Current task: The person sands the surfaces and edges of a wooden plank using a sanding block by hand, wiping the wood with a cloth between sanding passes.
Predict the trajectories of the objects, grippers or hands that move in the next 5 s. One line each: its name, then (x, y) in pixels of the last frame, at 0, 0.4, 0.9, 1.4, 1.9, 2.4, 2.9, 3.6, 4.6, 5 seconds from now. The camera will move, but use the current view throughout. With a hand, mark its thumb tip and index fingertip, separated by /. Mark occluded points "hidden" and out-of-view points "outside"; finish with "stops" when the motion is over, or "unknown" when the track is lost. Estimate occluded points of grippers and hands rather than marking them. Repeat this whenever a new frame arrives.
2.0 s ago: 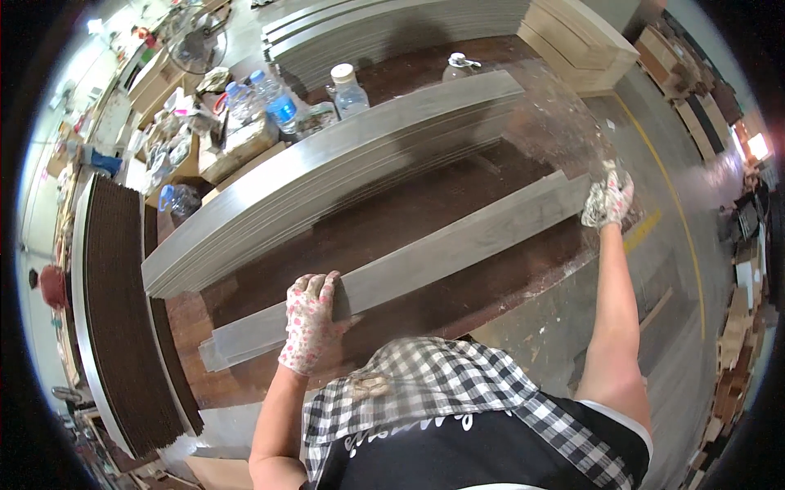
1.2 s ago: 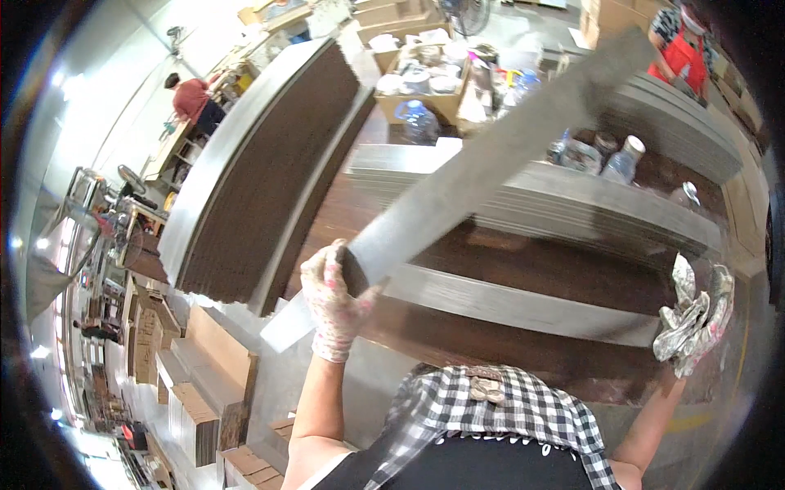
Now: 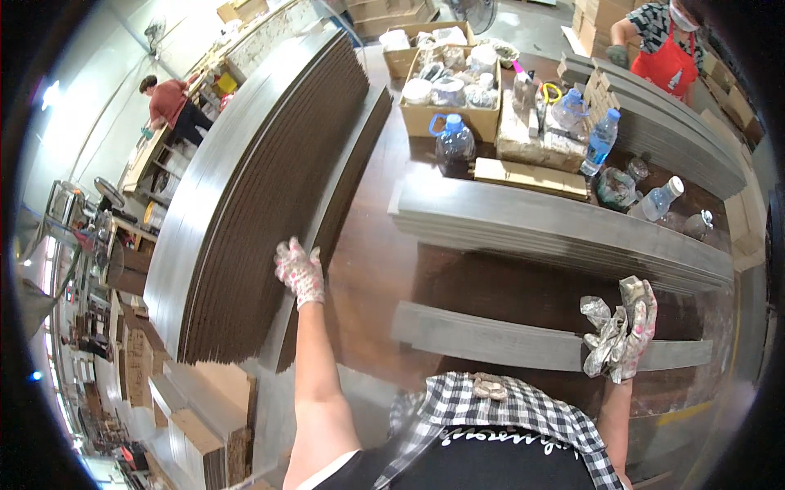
long grey wooden plank: (325, 208) (313, 232) (311, 255) stops
crumpled stained cloth: (605, 339) (582, 349) (509, 353) (469, 371) (470, 373) (461, 382) (460, 377) hidden (550, 361) (534, 354)
small grey sanding block: (633, 293) (608, 300) (539, 293) (452, 311) (431, 313) (413, 342) (541, 311) (560, 327) (705, 334) (710, 335)
left hand: (316, 251)/(294, 238) (365, 229)/(353, 220) (508, 339)/(492, 286) (477, 381)/(474, 365) (460, 378)/(468, 359) (454, 382)/(460, 363) (449, 382)/(463, 357) (486, 376)/(505, 355) (548, 367)/(561, 325) (529, 366)/(547, 318)
right hand: (643, 303)/(645, 281) (623, 313)/(626, 287) (555, 316)/(560, 279) (458, 325)/(456, 292) (443, 329)/(437, 299) (430, 344)/(413, 330) (539, 323)/(544, 299) (571, 330)/(573, 321) (702, 332)/(703, 330) (708, 340)/(713, 329)

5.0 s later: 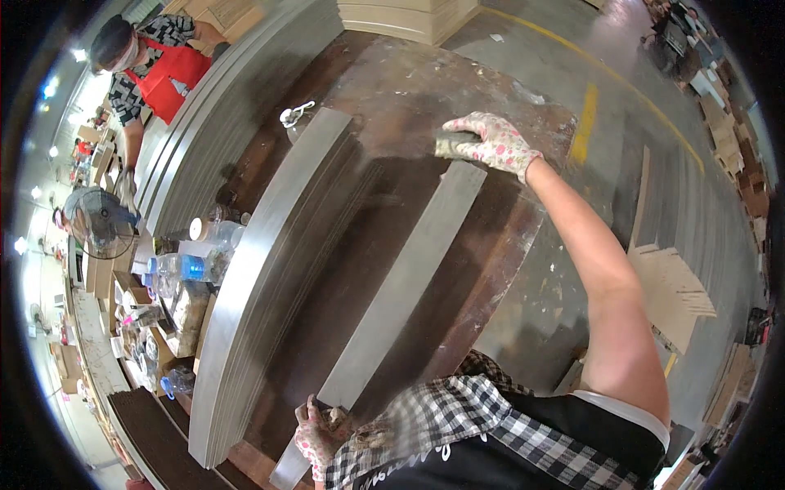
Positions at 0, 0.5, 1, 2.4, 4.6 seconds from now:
long grey wooden plank: (402, 288) (402, 288) (380, 283) (365, 336) (367, 337)
crumpled stained cloth: (336, 420) (330, 416) (335, 420) (287, 476) (311, 426)
small grey sanding block: (454, 145) (476, 178) (442, 240) (321, 449) (367, 309)
left hand: (346, 425)/(309, 397) (342, 423)/(305, 396) (340, 424)/(309, 394) (280, 464)/(273, 455) (346, 435)/(332, 430)
right hand: (457, 152)/(449, 134) (466, 198)/(470, 166) (439, 259)/(439, 230) (337, 444)/(315, 440) (380, 317)/(360, 290)

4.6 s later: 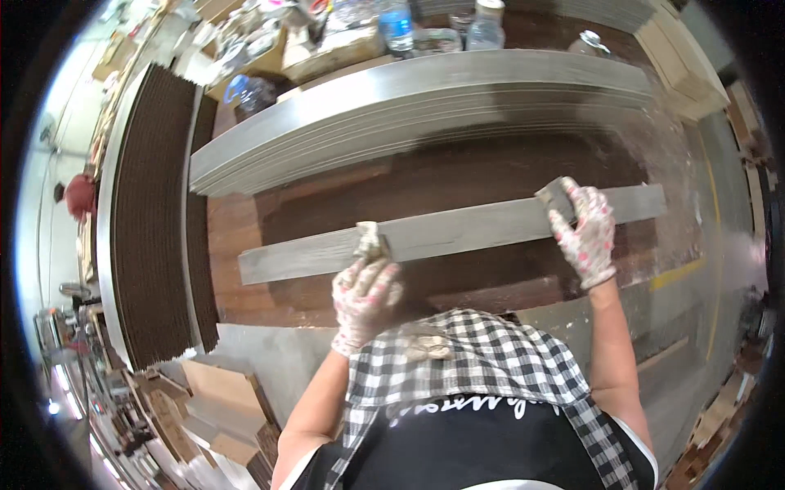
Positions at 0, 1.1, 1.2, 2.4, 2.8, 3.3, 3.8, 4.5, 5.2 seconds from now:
long grey wooden plank: (460, 230) (460, 230) (460, 230) (460, 230) (460, 230) (525, 212) (507, 227) (455, 217) (483, 219)
crumpled stained cloth: (372, 245) (405, 251) (395, 247) (471, 234) (490, 179) (656, 211) (650, 246) (553, 206) (383, 278)
small grey sanding block: (556, 198) (614, 178) (664, 177) (552, 166) (470, 185) (683, 189) (682, 220) (499, 184) (340, 236)
left hand: (394, 285)/(395, 267) (417, 286)/(420, 271) (407, 286)/(408, 269) (469, 235)/(442, 192) (401, 227)/(397, 209) (397, 263)/(392, 211) (393, 270)/(399, 217) (440, 264)/(414, 205) (378, 298)/(365, 292)
right hand: (557, 214)/(569, 181) (621, 186)/(614, 165) (672, 182)/(670, 168) (546, 181)/(573, 153) (470, 211)/(486, 166) (679, 182)/(694, 187) (682, 221)/(691, 223) (507, 191)/(537, 161) (348, 247)/(336, 216)

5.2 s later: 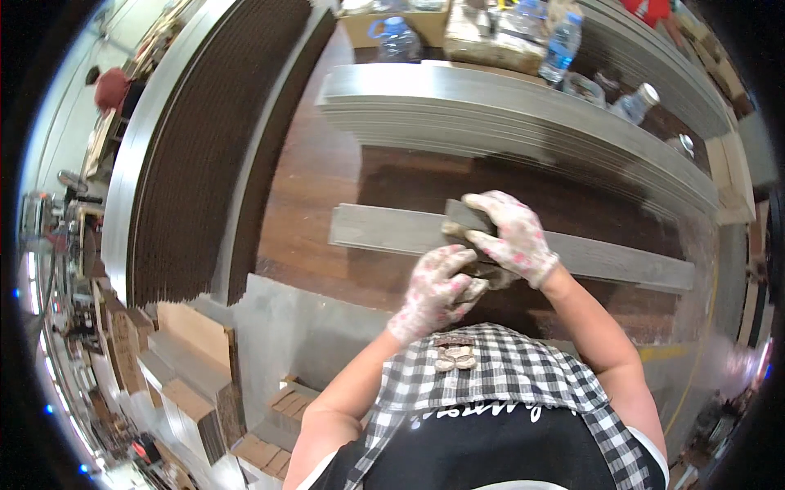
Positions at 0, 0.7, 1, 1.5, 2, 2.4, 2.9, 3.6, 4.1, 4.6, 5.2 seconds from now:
long grey wooden plank: (546, 251) (546, 251) (546, 251) (546, 251) (546, 251) (546, 251) (546, 251) (546, 251) (546, 251) (546, 251) (595, 255)
crumpled stained cloth: (488, 274) (479, 272) (479, 273) (485, 279) (480, 283) (484, 296) (513, 270) (483, 266) (488, 268) (485, 270) (488, 276)
small grey sanding block: (466, 220) (340, 205) (347, 176) (446, 201) (578, 222) (623, 229) (618, 228) (692, 259) (691, 296) (685, 283) (655, 277)
left hand: (474, 292)/(467, 283) (473, 283)/(485, 271) (470, 293)/(479, 277) (472, 286)/(469, 285) (467, 286)/(468, 283) (490, 291)/(472, 287) (517, 270)/(531, 220) (492, 271)/(495, 221) (489, 265)/(507, 218) (489, 258)/(516, 217) (497, 262)/(519, 216)
right hand: (471, 234)/(469, 200) (340, 218)/(337, 197) (348, 192)/(343, 166) (449, 216)/(444, 184) (567, 232)/(573, 207) (606, 226)/(611, 221) (614, 237)/(621, 229) (686, 260)/(689, 256) (687, 300)/(699, 291) (678, 285)/(690, 283) (639, 278)/(664, 273)

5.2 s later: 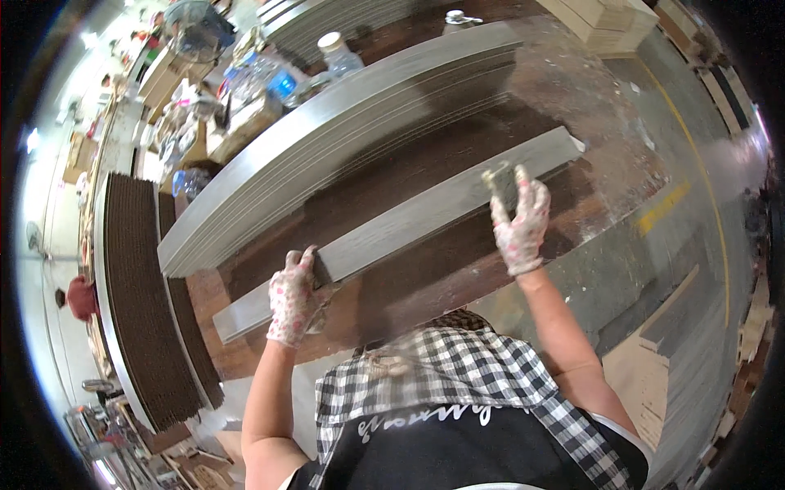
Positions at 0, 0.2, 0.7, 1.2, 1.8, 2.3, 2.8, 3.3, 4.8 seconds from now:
long grey wooden plank: (411, 220) (405, 223) (411, 217) (407, 225) (437, 204) (427, 221) (419, 231) (419, 231) (420, 217)
crumpled stained cloth: (319, 309) (324, 294) (234, 335) (230, 335) (257, 310) (285, 296) (294, 267) (217, 311) (526, 150)
small grey sanding block: (502, 185) (350, 277) (292, 309) (237, 330) (323, 269) (435, 218) (522, 129) (464, 152) (537, 105)
left hand: (325, 292)/(312, 249) (321, 291)/(309, 249) (229, 311)/(224, 299) (227, 313)/(230, 307) (241, 295)/(233, 282) (274, 286)/(272, 274) (296, 259)/(280, 242) (221, 326)/(216, 320) (330, 289)/(306, 253)
right hand: (483, 201)/(508, 173) (376, 280)/(375, 245) (311, 313)/(295, 288) (251, 335)/(229, 323) (335, 281)/(326, 263) (432, 230)/(444, 195) (521, 135)/(538, 111) (462, 157)/(476, 130) (538, 125)/(560, 90)

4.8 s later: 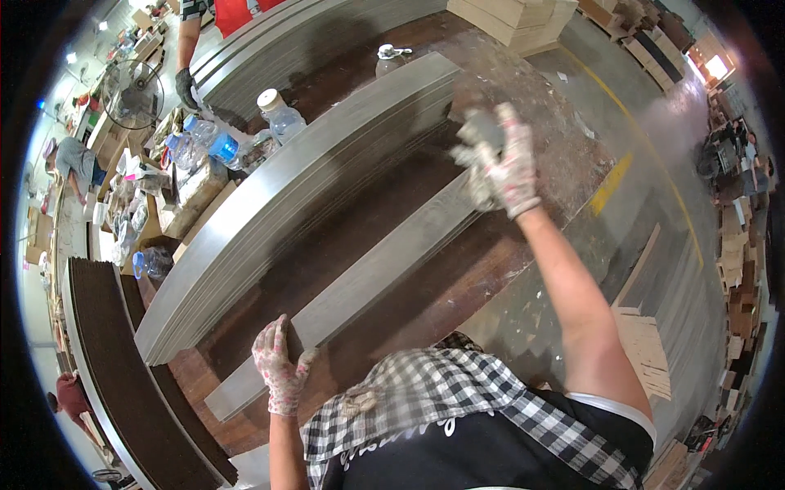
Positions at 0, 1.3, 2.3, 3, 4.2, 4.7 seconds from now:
long grey wooden plank: (386, 260) (141, 358) (142, 369) (153, 379) stops
crumpled stained cloth: (478, 175) (292, 312) (309, 325) (278, 393) (283, 398) (283, 387)
small grey sanding block: (483, 129) (291, 284) (304, 286) (227, 372) (304, 304) (356, 245)
left hand: (314, 346)/(284, 316) (172, 380)/(162, 392) (161, 374)/(148, 372) (285, 396)/(276, 394) (280, 403)/(269, 390) (280, 391)/(262, 369)
right hand: (486, 147)/(505, 110) (298, 306)/(308, 252) (305, 305)/(320, 259) (235, 377)/(218, 360) (300, 315)/(298, 293) (346, 261)/(343, 243)

